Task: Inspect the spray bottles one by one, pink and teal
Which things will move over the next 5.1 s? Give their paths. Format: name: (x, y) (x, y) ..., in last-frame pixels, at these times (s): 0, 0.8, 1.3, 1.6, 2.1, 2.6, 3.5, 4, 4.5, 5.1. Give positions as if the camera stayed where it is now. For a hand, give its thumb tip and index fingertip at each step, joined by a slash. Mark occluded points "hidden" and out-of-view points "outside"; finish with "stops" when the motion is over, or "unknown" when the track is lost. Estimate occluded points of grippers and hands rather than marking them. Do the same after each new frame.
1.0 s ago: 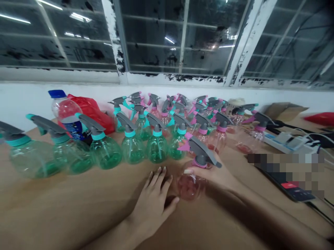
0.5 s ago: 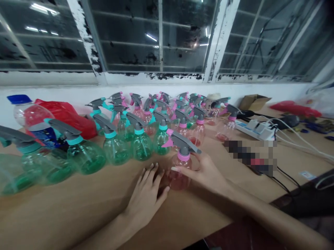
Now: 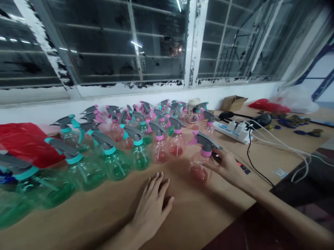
pink spray bottle: (202, 161) (192, 134) (194, 136) stops
pink spray bottle: (209, 127) (209, 127) (209, 127) (206, 130) (202, 161) (133, 208) (120, 203) (121, 201) (122, 200) (124, 198)
left hand: (169, 197)/(170, 182) (177, 192)/(179, 175) (176, 190)/(180, 174) (180, 194)/(185, 180) (181, 205)/(182, 177) (139, 235)/(127, 193) (129, 249)/(127, 194) (126, 245)/(126, 197) (123, 248)/(125, 198) (122, 249)/(126, 198)
right hand: (200, 160)/(202, 153) (193, 132)/(194, 128) (213, 124)/(216, 124) (210, 119)/(211, 117) (201, 155)/(205, 151) (116, 218)/(127, 198) (99, 196)/(98, 189) (103, 196)/(95, 189) (102, 195)/(97, 190) (101, 197)/(102, 193)

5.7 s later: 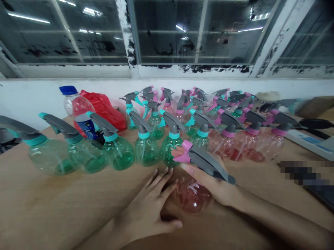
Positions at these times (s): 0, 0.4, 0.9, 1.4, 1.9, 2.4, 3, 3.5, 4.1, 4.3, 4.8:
pink spray bottle: (196, 182) (196, 182) (199, 183) (199, 179) (198, 179) (200, 177) (200, 174) (200, 174) (200, 175) (200, 175) (204, 175)
left hand: (180, 229)/(178, 184) (180, 229)/(178, 184) (180, 228)/(178, 183) (180, 227)/(178, 182) (179, 227)/(177, 182) (180, 227)/(178, 182) (179, 227)/(178, 182) (179, 226)/(179, 182) (179, 228)/(179, 182) (180, 226)/(179, 182) (176, 222)/(179, 180)
right hand: (184, 168)/(183, 168) (184, 170)/(185, 171) (187, 167)/(188, 171) (186, 167)/(179, 154) (185, 165)/(181, 160) (188, 159)/(185, 159) (187, 160)/(182, 140) (188, 159)/(181, 146) (187, 160)/(181, 143) (187, 161)/(182, 144) (194, 180)/(196, 164)

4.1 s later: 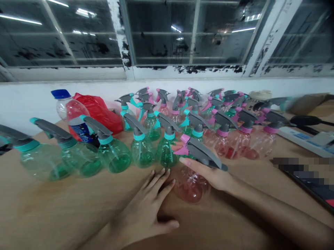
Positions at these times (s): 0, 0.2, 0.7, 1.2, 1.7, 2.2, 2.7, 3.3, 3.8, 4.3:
pink spray bottle: (193, 175) (193, 175) (194, 175) (307, 163) (295, 131) (283, 132) (292, 136) stops
teal green spray bottle: (37, 154) (37, 154) (37, 154) (37, 154) (37, 154) (37, 154) (37, 154) (37, 154) (51, 161) (18, 224)
left hand: (176, 228)/(175, 183) (177, 227)/(175, 183) (173, 223)/(175, 181) (196, 224)/(206, 188) (244, 216)/(254, 183) (272, 202)/(273, 177) (218, 195)/(228, 186) (31, 192)/(26, 186) (48, 164)/(44, 157) (24, 240)/(6, 214)
right hand: (181, 161)/(175, 144) (181, 162)/(176, 145) (189, 180)/(190, 164) (312, 161)/(300, 153) (296, 126)/(293, 126) (288, 127)/(286, 123) (279, 169)/(284, 168) (137, 224)/(135, 224) (80, 231)/(63, 210) (121, 226)/(119, 193)

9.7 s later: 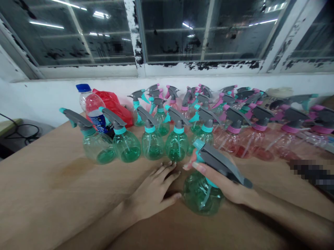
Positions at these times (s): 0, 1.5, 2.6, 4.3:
right hand: (194, 166)/(191, 166) (193, 169)/(184, 154) (194, 167)/(187, 156) (194, 168)/(185, 157)

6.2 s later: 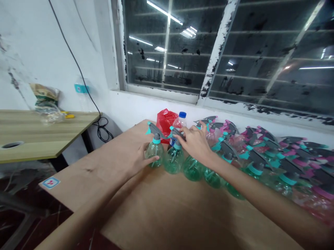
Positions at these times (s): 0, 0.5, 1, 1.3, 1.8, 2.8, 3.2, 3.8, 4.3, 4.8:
teal green spray bottle: (175, 153) (180, 169) (237, 209) (288, 231) (293, 226) (292, 221) (294, 222) (297, 224) (294, 221) (294, 221)
left hand: (159, 155)/(153, 145) (162, 175)/(154, 159) (253, 243)/(235, 200) outside/(284, 217) outside/(254, 208) outside/(255, 211) unknown
right hand: (177, 134)/(179, 134) (184, 148)/(185, 147) (271, 210)/(260, 186) (315, 223)/(294, 198) (298, 203)/(286, 193) (299, 198)/(282, 185) unknown

